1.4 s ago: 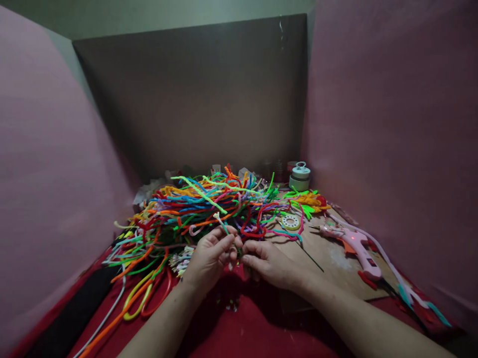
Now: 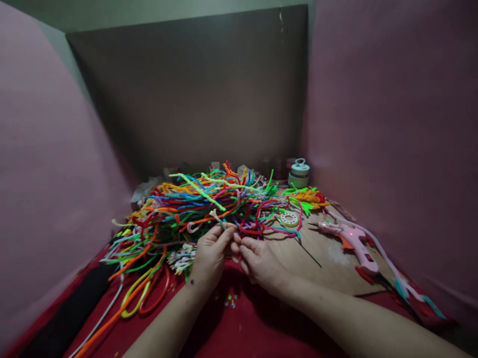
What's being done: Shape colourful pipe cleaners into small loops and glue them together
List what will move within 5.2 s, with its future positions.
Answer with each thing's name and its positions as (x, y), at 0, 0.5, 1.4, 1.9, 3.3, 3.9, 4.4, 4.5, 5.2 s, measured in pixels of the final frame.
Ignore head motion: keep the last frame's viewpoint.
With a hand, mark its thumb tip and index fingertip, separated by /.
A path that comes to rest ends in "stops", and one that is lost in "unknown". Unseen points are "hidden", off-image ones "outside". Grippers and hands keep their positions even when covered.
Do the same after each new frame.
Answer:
green stem with white stamens: (223, 225) (221, 223) (235, 218) (232, 224) (249, 240) (254, 235) (244, 231) stops
orange pipe cleaner petal: hidden hidden (314, 194) hidden (264, 231) (267, 239) (262, 225) stops
pink hot glue gun: (354, 243) (354, 243) (354, 243) (354, 243) (354, 243) (354, 243) (354, 243) (354, 243) (362, 247)
left hand: (235, 229)/(236, 228) (232, 229)/(233, 230) (241, 218)/(246, 221) (239, 223)/(244, 226) (266, 247)/(260, 256) (262, 240)/(267, 248) (258, 239)/(255, 241) stops
right hand: (236, 244)/(234, 254) (235, 242)/(234, 256) (312, 188)/(309, 184) unknown

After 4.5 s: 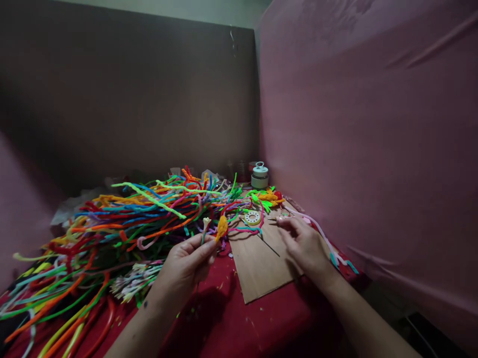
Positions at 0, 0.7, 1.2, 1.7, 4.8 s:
green stem with white stamens: (204, 237) (203, 236) (202, 236) (195, 234) (235, 286)
orange pipe cleaner petal: (222, 228) (220, 228) (219, 227) (213, 222) (262, 286)
pink hot glue gun: (300, 223) (310, 235) (326, 226) (334, 212) (210, 245)
left hand: (217, 243)/(216, 245) (216, 242)/(216, 243) (215, 240)/(214, 242) (210, 236)/(209, 237) (241, 298)/(241, 299)
right hand: (279, 230)/(277, 228) (325, 244)/(316, 236) (327, 234)/(316, 223) (329, 230)/(329, 223) (233, 259)/(226, 262)

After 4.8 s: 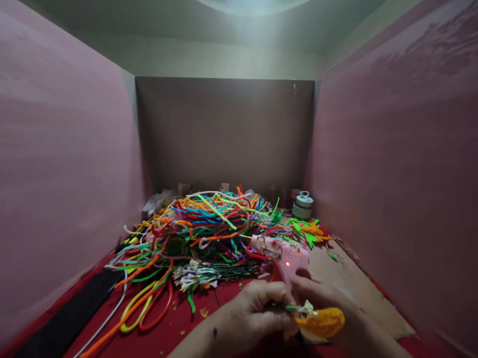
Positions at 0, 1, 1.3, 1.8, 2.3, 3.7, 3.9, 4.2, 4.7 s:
green stem with white stamens: (293, 309) (230, 237) stops
orange pipe cleaner petal: (323, 321) (244, 224) stops
pink hot glue gun: (285, 259) (297, 245) (291, 249) (291, 248) (289, 248) (290, 248) (291, 248) (292, 246) hidden
left hand: (301, 324)/(297, 326) (243, 239)/(239, 239) (244, 240)/(241, 240) (245, 241)/(241, 242) (246, 242)/(242, 243) (248, 241)/(243, 243) (245, 242)/(242, 243) (243, 240)/(240, 241) (245, 240)/(241, 240)
right hand: (293, 281)/(283, 281) (291, 254)/(283, 260) (285, 262)/(283, 276) (283, 261)/(282, 275) (282, 260)/(285, 275) stops

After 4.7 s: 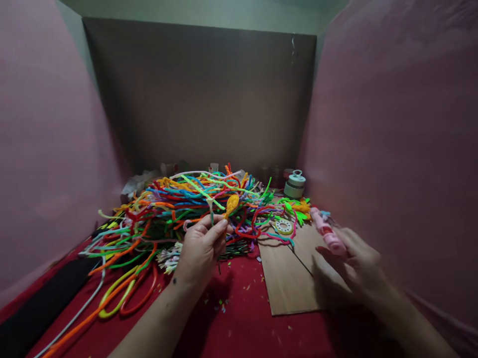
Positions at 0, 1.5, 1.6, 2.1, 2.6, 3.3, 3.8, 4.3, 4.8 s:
green stem with white stamens: (212, 220) (239, 232) (240, 233) (251, 235) (257, 239) (265, 248) stops
orange pipe cleaner petal: (232, 205) (264, 227) (264, 228) (272, 241) (273, 243) (279, 249) stops
left hand: (230, 222)/(226, 221) (254, 241)/(252, 241) (255, 242)/(253, 243) (256, 238)/(259, 244) (260, 244)/(260, 252) (265, 254)/(275, 257) (265, 255)/(277, 255) (267, 259)/(276, 250) (266, 262)/(273, 256)

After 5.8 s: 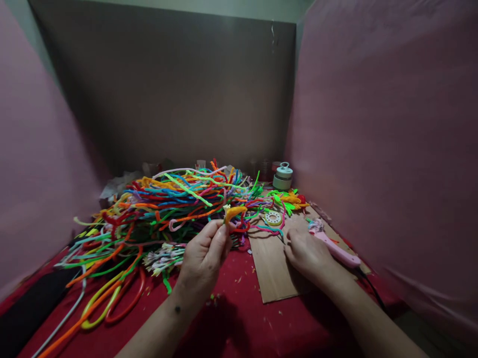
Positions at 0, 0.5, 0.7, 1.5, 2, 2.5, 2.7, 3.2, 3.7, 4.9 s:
green stem with white stamens: (226, 223) (228, 225) (229, 226) (234, 227) (245, 235) (254, 242) (258, 246) (259, 250) (251, 242) (255, 252)
orange pipe cleaner petal: (235, 212) (238, 214) (238, 213) (244, 217) (255, 225) (267, 238) (271, 242) (274, 245) (265, 237) (277, 251)
thin dark wire stem: hidden (288, 247) (291, 252) (288, 257) hidden hidden hidden hidden hidden hidden
left hand: (228, 227)/(232, 235) (231, 228)/(236, 235) (231, 228)/(236, 235) (238, 231)/(242, 239) (247, 239)/(248, 254) (255, 250)/(256, 269) (258, 255)/(259, 275) (259, 259)/(258, 281) (251, 252)/(253, 266) (255, 261)/(262, 265)
right hand: (292, 242)/(288, 241) (300, 260)/(297, 262) (305, 264)/(303, 266) (297, 263)/(292, 260) (259, 245)/(253, 239) (258, 246)/(256, 232) (263, 246)/(259, 240) (262, 250)/(260, 243) (265, 251)/(269, 215) (266, 257)/(256, 239)

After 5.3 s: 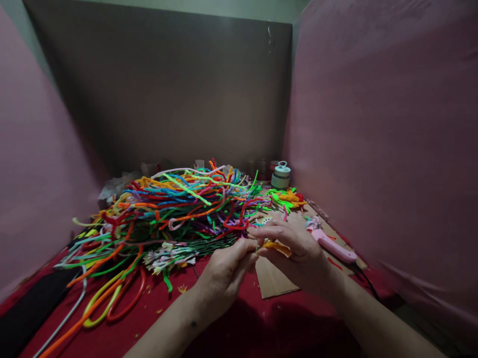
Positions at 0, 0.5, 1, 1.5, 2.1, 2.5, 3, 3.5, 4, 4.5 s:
green stem with white stamens: (255, 251) (250, 245) (251, 242) (247, 241) (225, 232) (223, 231) (224, 232) (229, 235) (235, 240) (234, 238)
orange pipe cleaner petal: (276, 246) (258, 238) (261, 250) (250, 240) (212, 210) (212, 209) (213, 210) (219, 213) (228, 221) (225, 219)
orange pipe cleaner petal: hidden hidden hidden hidden (294, 197) (292, 197) (294, 178) (272, 212) (252, 226) (253, 223)
pink hot glue gun: (329, 244) (329, 244) (329, 244) (329, 244) (329, 244) (329, 244) (329, 244) (329, 244) (329, 244) (321, 237)
left hand: (254, 258)/(261, 261) (251, 250)/(255, 252) (250, 247)/(252, 256) (248, 244)/(250, 255) (226, 222)/(230, 228) (225, 220)/(229, 228) (226, 220)/(231, 228) (232, 224)/(237, 228) (241, 229)/(243, 235) (239, 227)/(241, 233)
right hand: (263, 250)/(251, 235) (257, 255)/(249, 220) (263, 252)/(254, 248) (267, 262)/(253, 247) (313, 177)/(306, 184) (293, 196)/(290, 194) (294, 184)/(294, 183) (279, 204)/(275, 203) (262, 212)/(253, 214) (331, 246)/(326, 233)

